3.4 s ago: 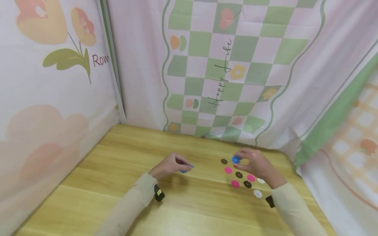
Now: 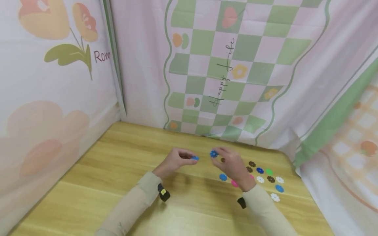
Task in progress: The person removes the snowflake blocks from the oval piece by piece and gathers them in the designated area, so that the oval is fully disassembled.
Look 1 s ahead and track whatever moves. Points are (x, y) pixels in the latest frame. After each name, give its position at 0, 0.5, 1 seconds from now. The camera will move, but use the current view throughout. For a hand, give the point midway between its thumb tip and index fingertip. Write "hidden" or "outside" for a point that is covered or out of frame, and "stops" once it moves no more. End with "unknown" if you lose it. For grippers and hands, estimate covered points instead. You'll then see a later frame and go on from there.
blue snowflake block: (196, 159) (206, 165) (214, 168)
blue snowflake block: (214, 154) (241, 183) (244, 196)
left hand: (206, 161) (216, 168) (224, 171)
right hand: (220, 156) (246, 186) (248, 199)

